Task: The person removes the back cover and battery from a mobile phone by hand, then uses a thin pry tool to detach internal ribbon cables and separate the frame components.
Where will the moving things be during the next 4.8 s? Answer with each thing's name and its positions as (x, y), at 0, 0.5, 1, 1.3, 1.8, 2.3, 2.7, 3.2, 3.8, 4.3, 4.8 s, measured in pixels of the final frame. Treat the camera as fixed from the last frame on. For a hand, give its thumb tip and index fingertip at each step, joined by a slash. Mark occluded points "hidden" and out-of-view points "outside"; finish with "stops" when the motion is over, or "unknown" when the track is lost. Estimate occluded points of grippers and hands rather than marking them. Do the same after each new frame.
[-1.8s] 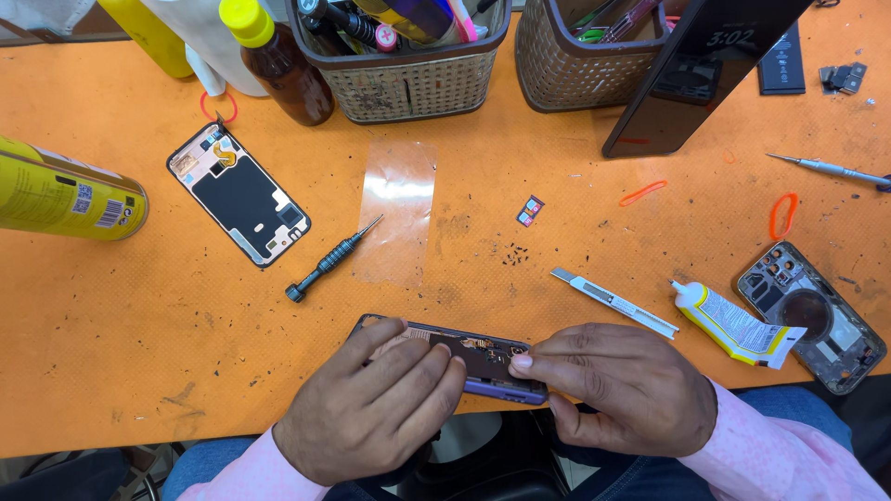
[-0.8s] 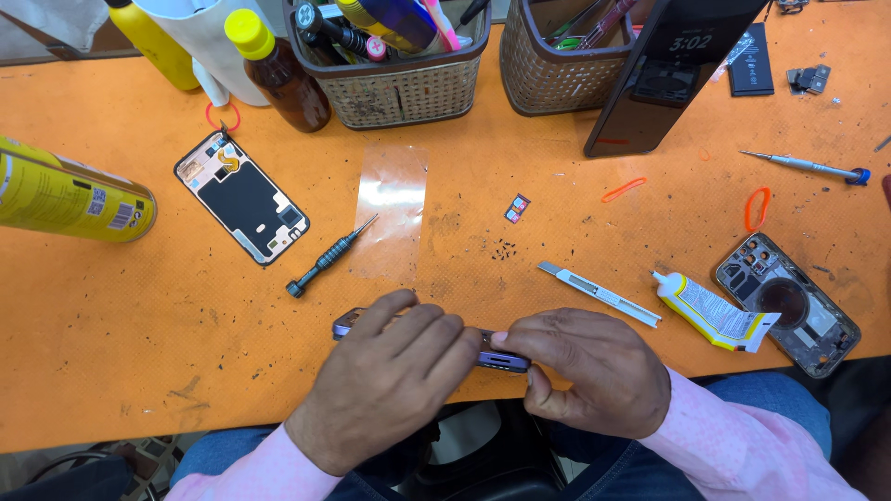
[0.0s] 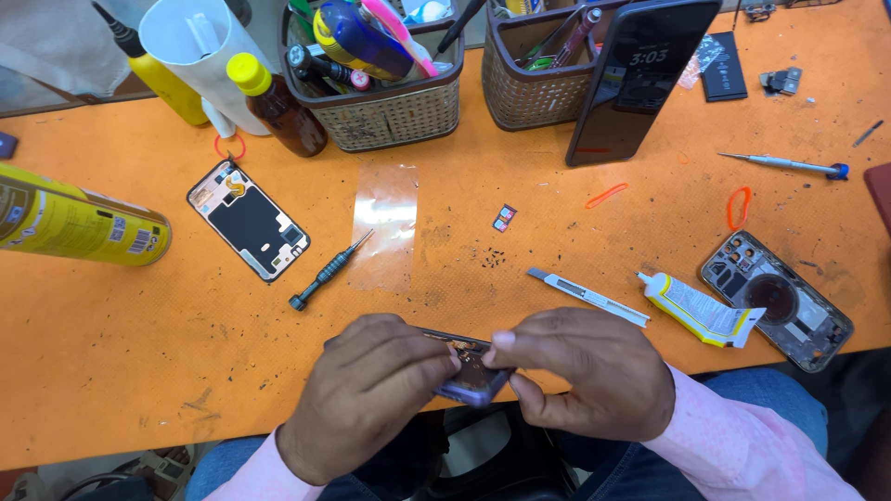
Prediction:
purple phone with open back: (432, 365) (420, 368) (421, 364) (441, 363) (422, 338) (418, 338) (422, 333) (424, 332) (431, 333) stops
white utility knife: (589, 295) (589, 295) (589, 295) (582, 289) (570, 279) (585, 283) hidden hidden hidden hidden hidden
left hand: (443, 387)/(446, 362) (447, 406)/(459, 384) (444, 396)/(457, 367) (446, 386)/(446, 360) (432, 352)/(405, 324) (435, 356)/(408, 328) (436, 352)/(413, 318) (439, 349)/(415, 320) (445, 352)/(421, 323) (438, 352)/(415, 330) (441, 362)/(421, 337)
right hand: (510, 377)/(505, 337) (505, 406)/(488, 370) (497, 402)/(483, 369) (532, 376)/(526, 335) (554, 286)/(554, 262) (550, 288)/(552, 269) (496, 314)/(505, 295) (495, 311)/(501, 292) (496, 304)/(505, 295) (492, 294)/(489, 294) (490, 293)/(480, 293)

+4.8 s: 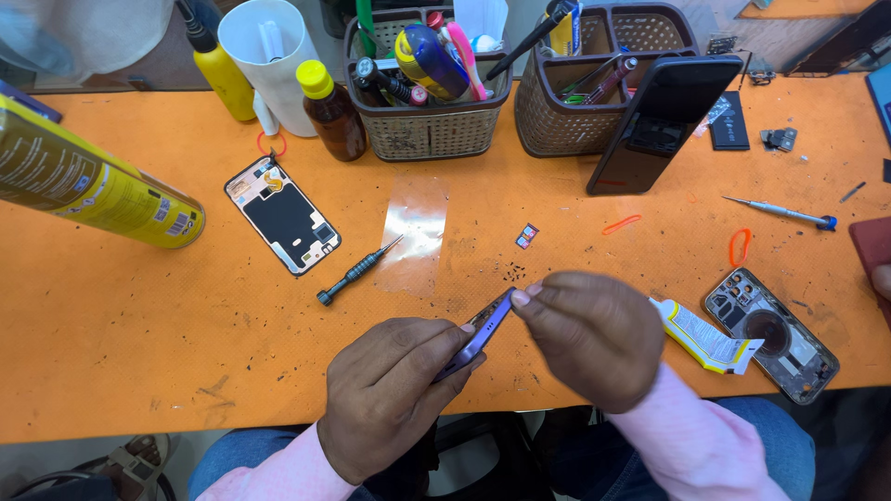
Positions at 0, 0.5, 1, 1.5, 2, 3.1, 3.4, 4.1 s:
purple phone with open back: (473, 335) (467, 335) (447, 325) (412, 314) (403, 319) (399, 337) (420, 350) (465, 327)
white utility knife: hidden hidden hidden hidden (586, 321) (570, 310) (567, 310) hidden
left hand: (476, 361)/(463, 334) (474, 356)/(455, 330) (449, 343)/(427, 316) (360, 314)/(329, 270) (383, 305)/(337, 273) (376, 321)/(346, 306) (414, 364)/(376, 340) (462, 335)/(449, 317)
right hand: (522, 300)/(517, 298) (532, 319)/(536, 307) (531, 308)/(532, 292) (539, 318)/(538, 306) (493, 365)/(477, 315) (549, 313)/(542, 301) (543, 316)/(540, 300) (529, 324)/(528, 310)

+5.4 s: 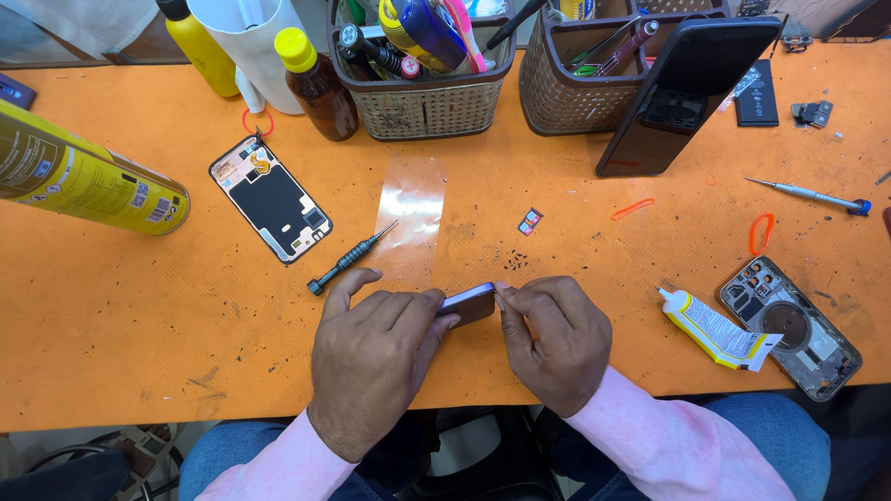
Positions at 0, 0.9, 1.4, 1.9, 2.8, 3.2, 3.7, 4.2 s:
purple phone with open back: (462, 306) (471, 307) (468, 314) (453, 317) (454, 319) (453, 317) (448, 329) (444, 340)
white utility knife: hidden (559, 303) (583, 300) (583, 308) (582, 329) (564, 319) (547, 309) (570, 328)
left hand: (455, 320)/(437, 298) (455, 330)/(442, 299) (448, 335)/(445, 304) (433, 337)/(421, 310) (431, 339)/(423, 317) (420, 337)/(428, 313) (413, 336)/(421, 318) (417, 354)/(415, 336)
right hand: (500, 291)/(510, 295) (511, 300)/(518, 292) (558, 305)/(546, 289) (500, 319)/(494, 301) (488, 326)/(484, 317) (486, 331)/(502, 327) (548, 317)/(536, 300) (495, 359)/(470, 326)

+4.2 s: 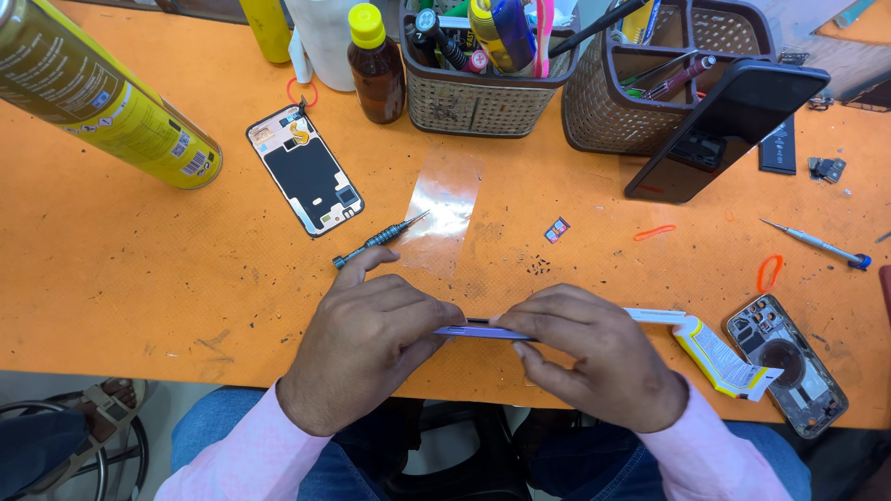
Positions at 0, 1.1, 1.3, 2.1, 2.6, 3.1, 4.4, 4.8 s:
purple phone with open back: (476, 331) (458, 278) (460, 280) (472, 284) (478, 286) (483, 291) (457, 285) (460, 290)
left hand: (449, 341)/(451, 323) (508, 316)/(408, 196) (508, 320)/(412, 199) (506, 326)/(437, 213) (516, 335)/(455, 218) (528, 342)/(461, 223) (504, 333)/(423, 210) (505, 339)/(424, 213)
right hand: (522, 356)/(501, 320) (529, 359)/(507, 313) (530, 360)/(511, 315) (527, 323)/(521, 294) (521, 331)/(525, 252) (526, 327)/(535, 256) (521, 353)/(517, 281) (520, 354)/(517, 276)

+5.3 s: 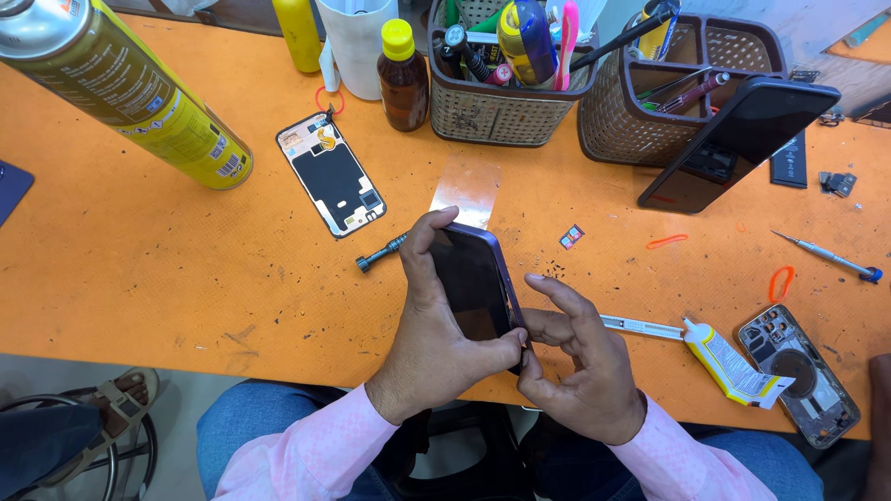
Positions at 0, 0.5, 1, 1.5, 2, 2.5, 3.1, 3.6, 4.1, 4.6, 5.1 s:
purple phone with open back: (476, 292) (462, 327) (491, 297) (519, 291) (533, 298) (552, 303) (573, 306) (517, 306) (520, 314) (505, 281) (508, 350)
left hand: (515, 338)/(450, 213) (485, 387)/(415, 195) (504, 369)/(451, 188) (542, 359)/(509, 220) (571, 360)/(538, 241) (570, 370)/(564, 250) (582, 357)/(537, 247) (556, 365)/(506, 223) (533, 355)/(540, 254) (486, 291)/(489, 250) (483, 336)/(512, 317)
right hand: (523, 361)/(538, 279) (505, 435)/(515, 378) (532, 386)/(536, 360) (558, 335)/(569, 272) (566, 334)/(565, 268) (595, 321)/(600, 278) (629, 320)/(634, 292) (597, 356)/(599, 268) (546, 339)/(517, 305) (564, 325)/(548, 302) (624, 334)/(627, 312)

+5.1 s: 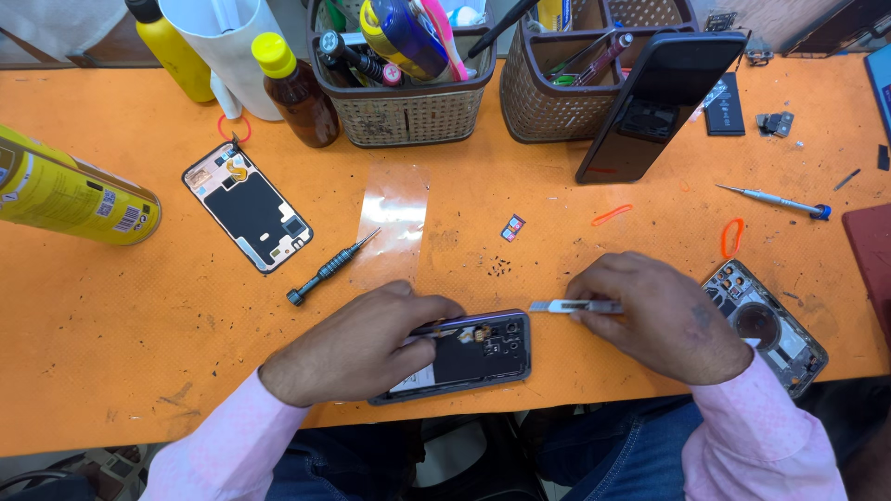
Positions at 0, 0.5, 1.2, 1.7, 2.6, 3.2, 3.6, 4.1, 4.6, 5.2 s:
purple phone with open back: (452, 356) (457, 344) (436, 348) (419, 350) (432, 351) stops
white utility knife: (582, 306) (589, 289) (594, 297) stops
left hand: (423, 347)/(456, 321) (445, 346)/(458, 295) (402, 409)/(407, 304) (390, 410)/(397, 311) stops
right hand: (573, 319)/(574, 295) (572, 312)/(577, 278) (473, 368)/(471, 323) (437, 380)/(428, 346) (454, 380)/(449, 359) (458, 390)/(448, 362) (450, 369)/(450, 358) (451, 375)/(419, 359) (439, 361)/(434, 344) (457, 352)/(480, 347)

